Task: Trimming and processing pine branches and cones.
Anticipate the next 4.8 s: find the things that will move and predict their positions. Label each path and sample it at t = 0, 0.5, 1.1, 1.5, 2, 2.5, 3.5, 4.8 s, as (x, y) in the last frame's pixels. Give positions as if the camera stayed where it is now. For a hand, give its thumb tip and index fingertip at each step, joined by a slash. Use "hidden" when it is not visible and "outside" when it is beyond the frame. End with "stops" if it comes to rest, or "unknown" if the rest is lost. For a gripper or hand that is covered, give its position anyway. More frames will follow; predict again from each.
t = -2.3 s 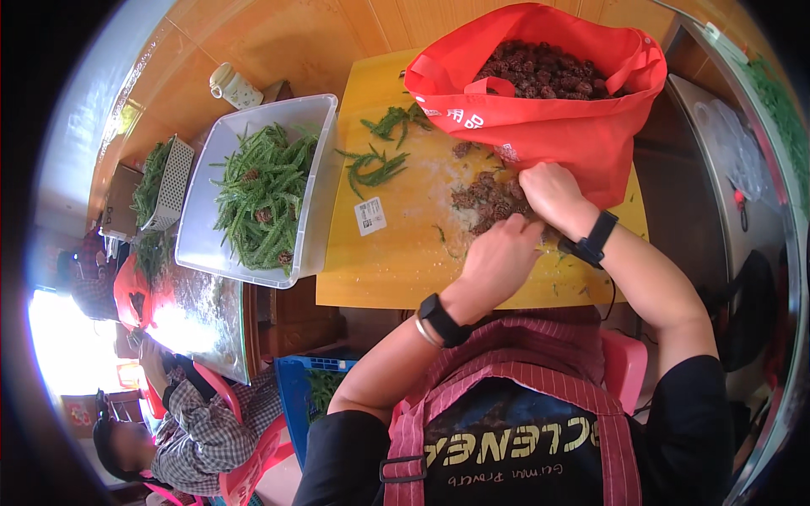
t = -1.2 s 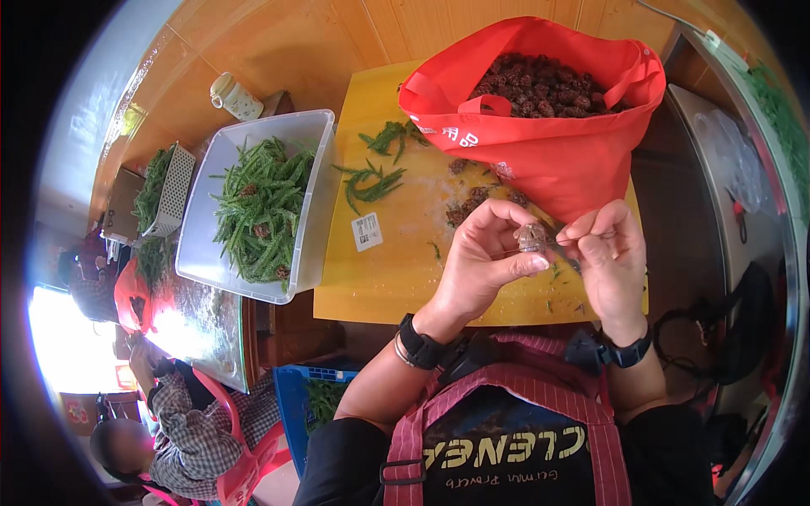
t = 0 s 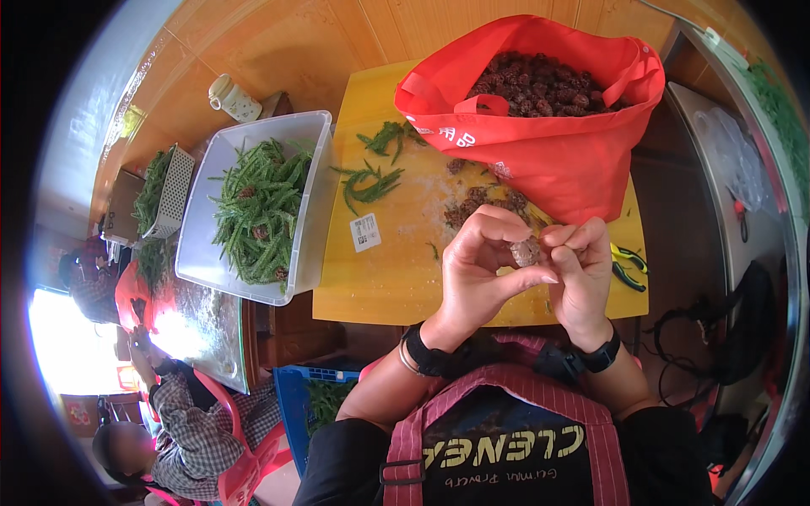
small frosted pine cone: (526, 252) (518, 242) (514, 256) (516, 275) (517, 295) (525, 282) (526, 273) (533, 268)
thin brown wire: (542, 237) (537, 237) (536, 247) (535, 262) hidden hidden (535, 256) (537, 245)
left hand: (547, 275)/(517, 237) (494, 235)/(516, 219) (490, 245)/(518, 238) (494, 269)/(518, 259) (510, 284)/(526, 294) (520, 284)/(535, 267) (522, 269)/(529, 258) (533, 284)/(526, 271)
right hand: (555, 252)/(571, 245) (549, 241)/(566, 236) (546, 243)/(561, 235) (545, 258)/(546, 246) (550, 304)/(499, 264) (558, 280)/(517, 258) (544, 254)/(532, 240) (541, 268)/(548, 262)

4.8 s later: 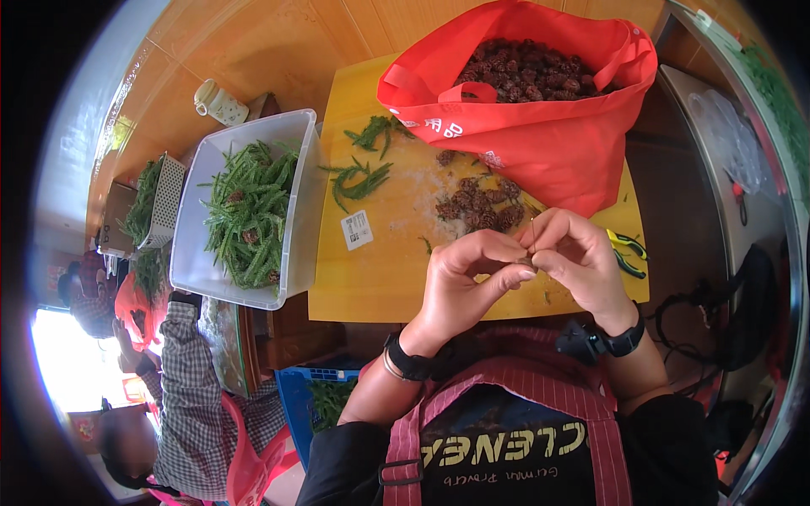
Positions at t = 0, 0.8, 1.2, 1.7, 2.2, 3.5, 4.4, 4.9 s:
small frosted pine cone: (528, 261) (522, 262) (515, 260) (508, 255) (517, 268) (515, 266) (520, 244) (519, 232)
yellow and black needle-nose pliers: (621, 247) (610, 243) (607, 242) (648, 257) (597, 277) (594, 275) (598, 264) hidden
left hand: (528, 277)/(521, 264) (517, 265)/(515, 251) (510, 267)/(510, 238) (501, 262)/(499, 235) (512, 280)/(509, 249) (515, 277)/(507, 251) (508, 238)/(530, 227) (502, 231)/(513, 214)
right hand: (536, 260)/(543, 254) (573, 269)/(574, 235) (615, 268)/(619, 235) (654, 286)/(659, 276) (609, 307)/(627, 289) (603, 301)/(621, 289) (606, 282)/(621, 275) unknown

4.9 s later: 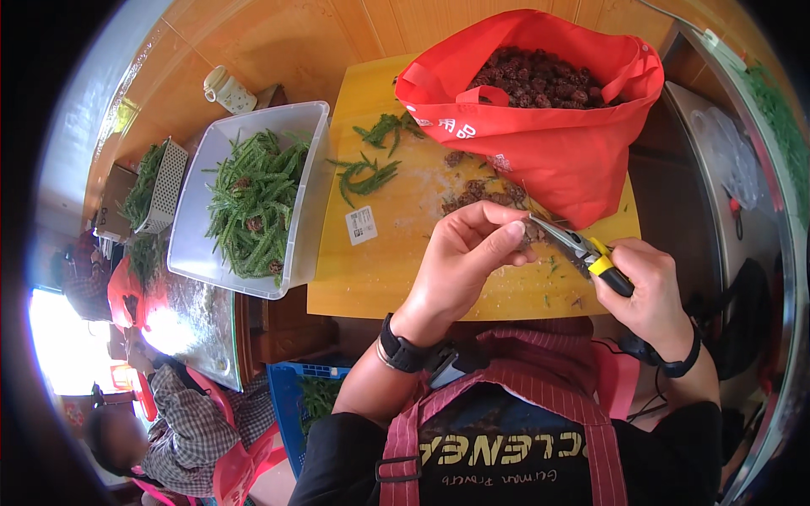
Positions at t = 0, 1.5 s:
left hand: (513, 229)/(522, 214) (509, 242)/(503, 221)

